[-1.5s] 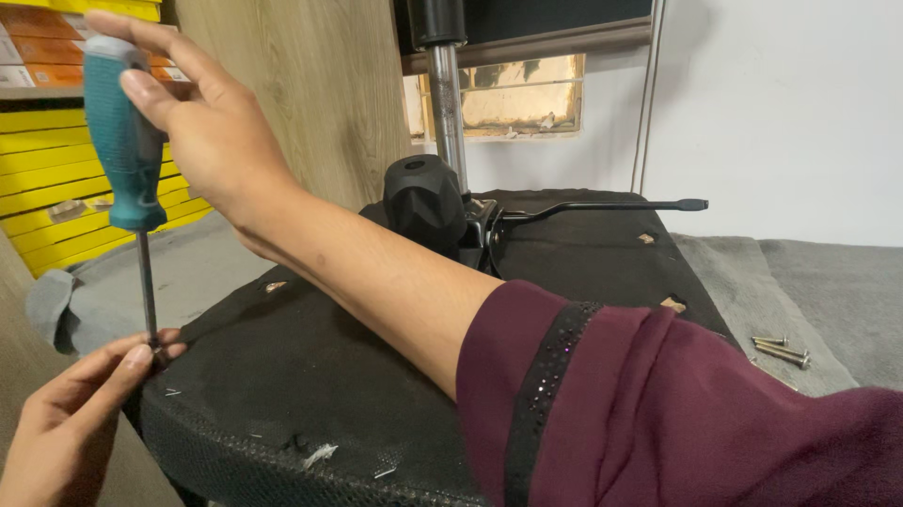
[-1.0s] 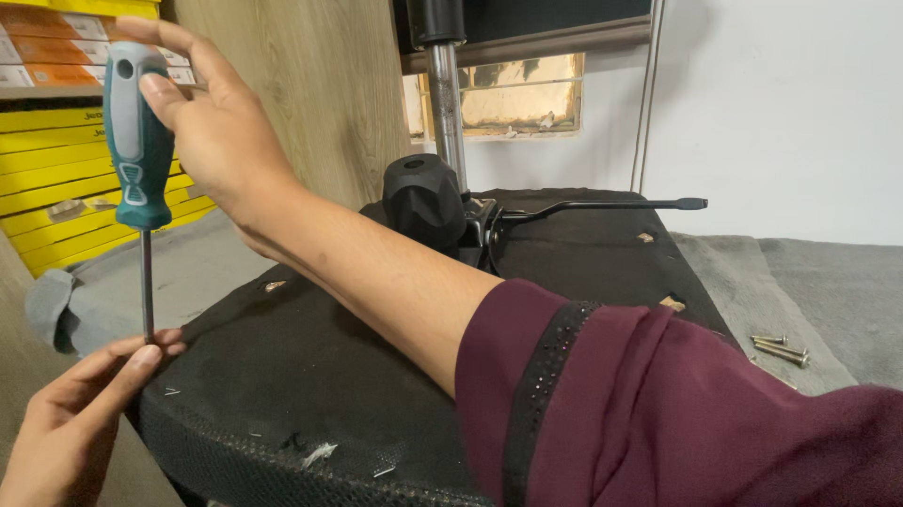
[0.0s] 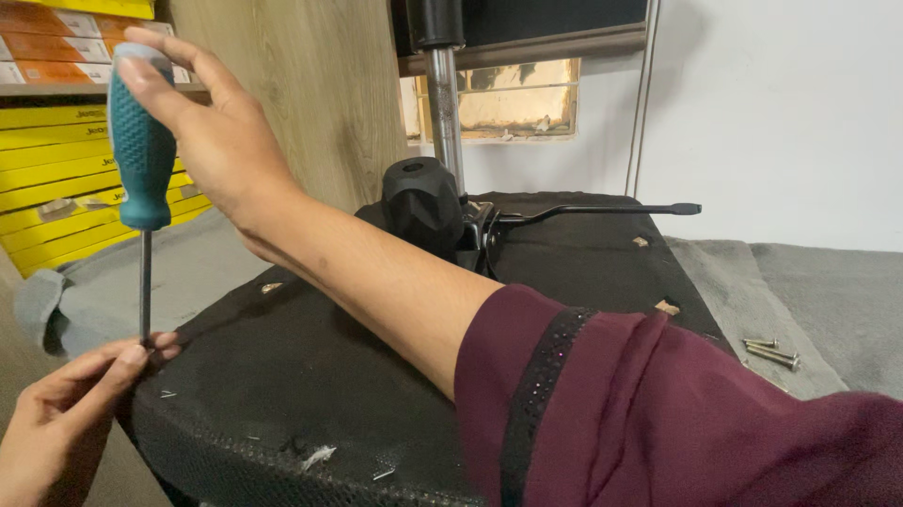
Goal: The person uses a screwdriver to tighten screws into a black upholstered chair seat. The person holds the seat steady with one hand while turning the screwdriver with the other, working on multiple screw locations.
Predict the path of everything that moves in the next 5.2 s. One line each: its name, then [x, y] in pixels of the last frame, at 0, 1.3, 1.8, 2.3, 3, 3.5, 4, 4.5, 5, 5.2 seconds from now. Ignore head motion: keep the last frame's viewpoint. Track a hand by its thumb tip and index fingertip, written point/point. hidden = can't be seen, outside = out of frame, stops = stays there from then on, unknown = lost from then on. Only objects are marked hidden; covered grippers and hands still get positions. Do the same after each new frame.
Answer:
right hand: [137, 80]/[137, 49] [112, 85]/[130, 45] [115, 98]/[129, 48] [112, 96]/[141, 54] [130, 62]/[117, 20] [137, 51]/[128, 24] [129, 79]/[133, 41] [114, 105]/[142, 55] [122, 102]/[140, 55] [142, 75]/[134, 26]

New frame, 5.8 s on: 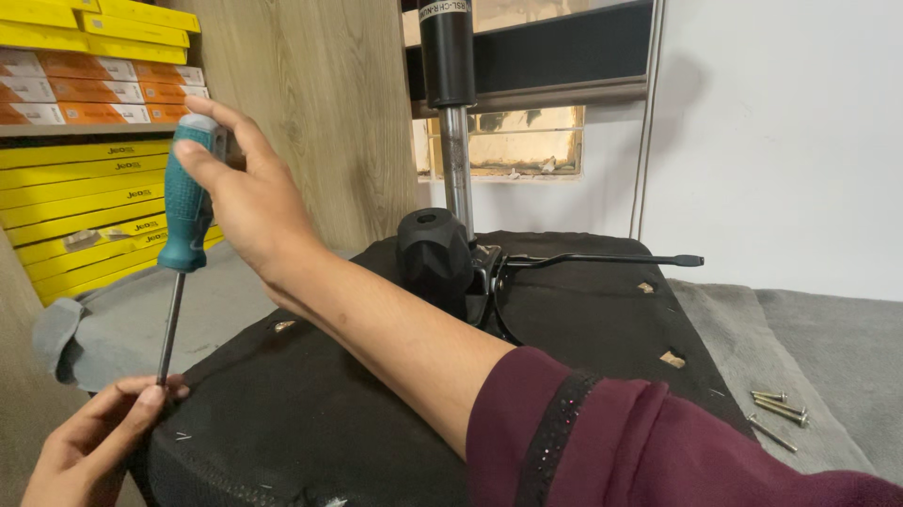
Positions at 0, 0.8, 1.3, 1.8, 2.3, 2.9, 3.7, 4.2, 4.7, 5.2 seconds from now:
teal and gray screwdriver: [183, 248] [176, 246] [177, 247] [185, 247] [180, 246] [181, 248] [177, 243] [173, 247] [164, 242] [172, 241]
left hand: [152, 395]/[170, 387] [154, 394]/[169, 385] [147, 393]/[168, 385] [144, 395]/[164, 384] [139, 385]/[164, 378] [133, 391]/[157, 386] [150, 387]/[171, 373] [130, 386]/[161, 377] [139, 384]/[158, 376] [159, 393]/[168, 388]
right hand: [181, 145]/[184, 96] [163, 142]/[172, 90] [168, 160]/[190, 113] [168, 157]/[198, 111] [179, 159]/[193, 118] [184, 135]/[192, 101] [197, 126]/[175, 93] [181, 128]/[166, 91] [165, 136]/[172, 75] [174, 142]/[181, 83]

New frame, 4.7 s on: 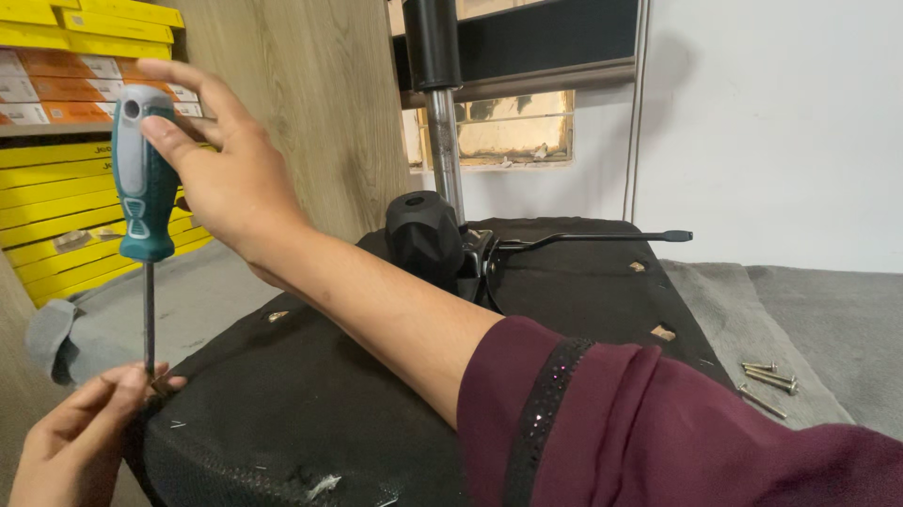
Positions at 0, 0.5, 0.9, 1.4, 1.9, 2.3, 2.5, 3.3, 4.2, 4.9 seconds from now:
long metal screw: [158, 389] [158, 382] [159, 388] [156, 390] [158, 384] [156, 387] [159, 382] [157, 382] [149, 383] [132, 396]
left hand: [132, 379]/[152, 371] [153, 387]/[162, 382] [136, 379]/[166, 367] [129, 378]/[155, 369] [146, 384]/[162, 381] [135, 385]/[158, 372] [155, 384]/[169, 377] [149, 380]/[167, 377] [146, 382]/[165, 370] [150, 393]/[150, 385]
right hand: [142, 124]/[146, 62] [152, 130]/[156, 70] [119, 128]/[123, 70] [133, 117]/[158, 61] [139, 115]/[148, 65] [150, 135]/[174, 74] [104, 137]/[150, 81] [124, 145]/[150, 76] [114, 167]/[151, 80] [111, 172]/[170, 96]

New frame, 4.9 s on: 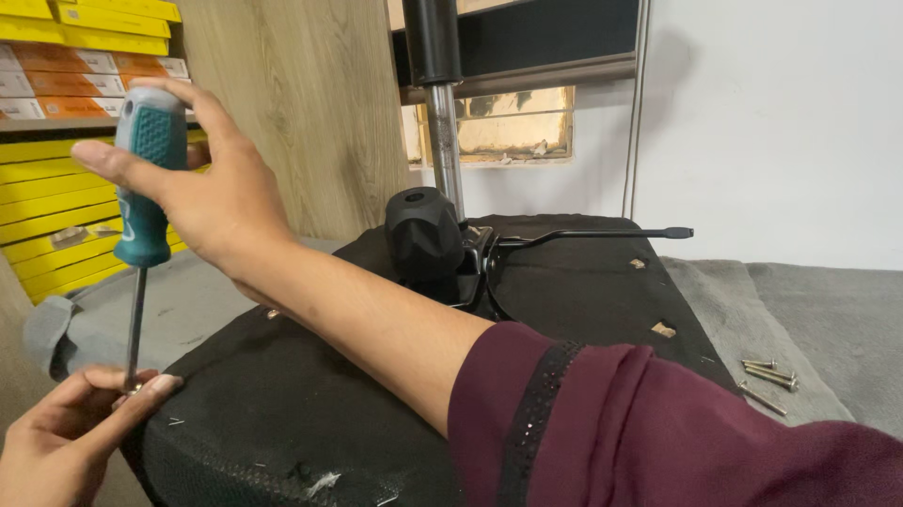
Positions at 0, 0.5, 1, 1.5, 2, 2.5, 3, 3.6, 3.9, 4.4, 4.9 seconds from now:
teal and gray screwdriver: [142, 239] [181, 219] [183, 136] [217, 219] [481, 266] [779, 254] [814, 341] [816, 317] [732, 262] [363, 204] [275, 184]
long metal screw: [130, 393] [164, 375] [147, 382] [318, 311] [499, 297] [724, 280] [780, 360] [781, 370] hidden hidden hidden
left hand: [148, 390]/[148, 382] [132, 379]/[157, 369] [139, 344]/[156, 335] [293, 299]/[312, 306] [449, 272]/[472, 299] [594, 362]/[601, 294] [567, 350]/[587, 329] [552, 349]/[567, 336] [529, 356]/[553, 332] [349, 335]/[359, 322] [290, 276]/[303, 259]
right hand: [107, 167]/[166, 91] [158, 128]/[201, 74] [150, 149]/[175, 67] [251, 259]/[231, 199] [465, 306]/[444, 230] [739, 287]/[756, 243] [810, 369]/[813, 320] [782, 326]/[806, 289] [682, 276]/[683, 207] [331, 259]/[326, 156] [223, 145]/[248, 132]

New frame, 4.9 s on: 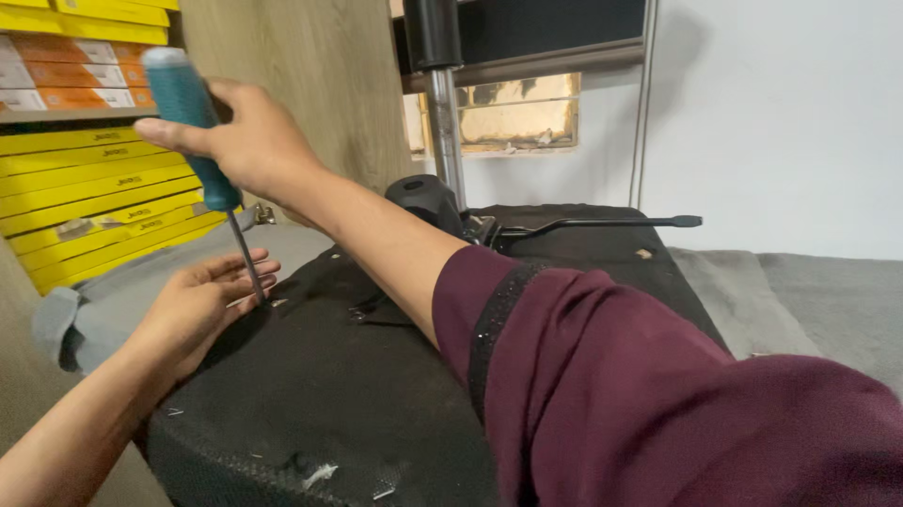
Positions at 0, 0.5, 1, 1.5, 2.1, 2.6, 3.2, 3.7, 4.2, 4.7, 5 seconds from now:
teal and gray screwdriver: [216, 180] [237, 198] [226, 200] [199, 191] [181, 184] [174, 187] [169, 183] [180, 180] [174, 178] [168, 174] [174, 180]
left hand: [250, 280]/[264, 259] [247, 256]/[264, 247] [240, 253]/[254, 245] [220, 240]/[234, 232] [202, 231]/[221, 229] [195, 237]/[213, 237] [192, 236]/[210, 235] [196, 242]/[210, 244] [195, 237]/[209, 242] [190, 235]/[199, 241] [189, 233]/[206, 238]
right hand: [142, 140]/[177, 120] [189, 147]/[223, 110] [179, 139]/[209, 111] [143, 122]/[179, 88] [123, 105]/[161, 77] [117, 118]/[149, 73] [106, 119]/[122, 56] [117, 88]/[142, 65] [116, 73]/[121, 57] [126, 67]/[117, 51] [116, 75]/[123, 64]

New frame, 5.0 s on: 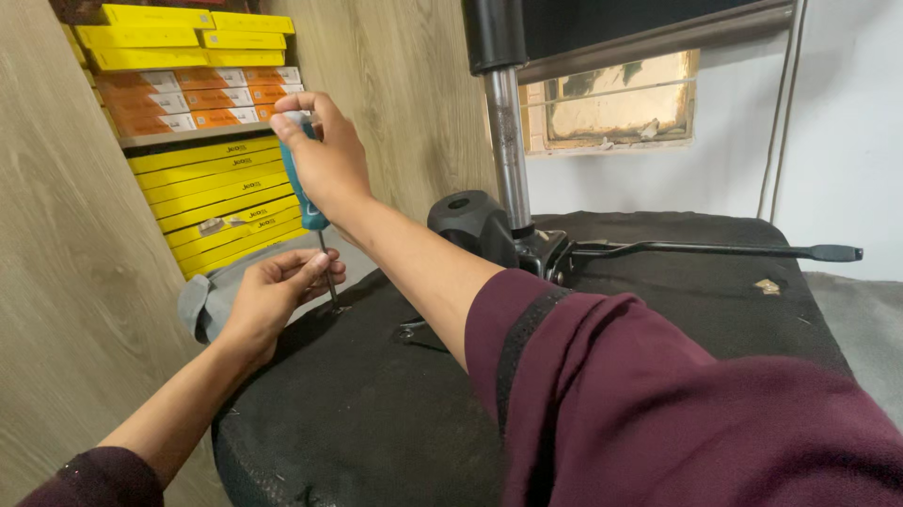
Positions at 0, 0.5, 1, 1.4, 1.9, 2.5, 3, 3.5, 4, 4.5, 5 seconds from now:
teal and gray screwdriver: [312, 211] [317, 213] [319, 212] [318, 212] [318, 212] [299, 212] [322, 217] [321, 213] [325, 211] [318, 206] [332, 204]
left hand: [320, 258]/[335, 261] [323, 264]/[337, 266] [329, 264]/[334, 269] [332, 268]/[337, 271] [342, 279]/[340, 285] [344, 279]/[325, 292] [345, 281]/[334, 294] [337, 272]/[343, 279] [326, 262]/[343, 260] stops
right hand: [275, 121]/[283, 109] [295, 113]/[290, 107] [287, 114]/[296, 109] [287, 115]/[294, 109] [289, 116]/[293, 111] [304, 108]/[289, 106] [268, 135]/[302, 106] [293, 141]/[303, 106] [299, 123]/[318, 108] [289, 122]/[291, 102] [314, 106]/[313, 106]

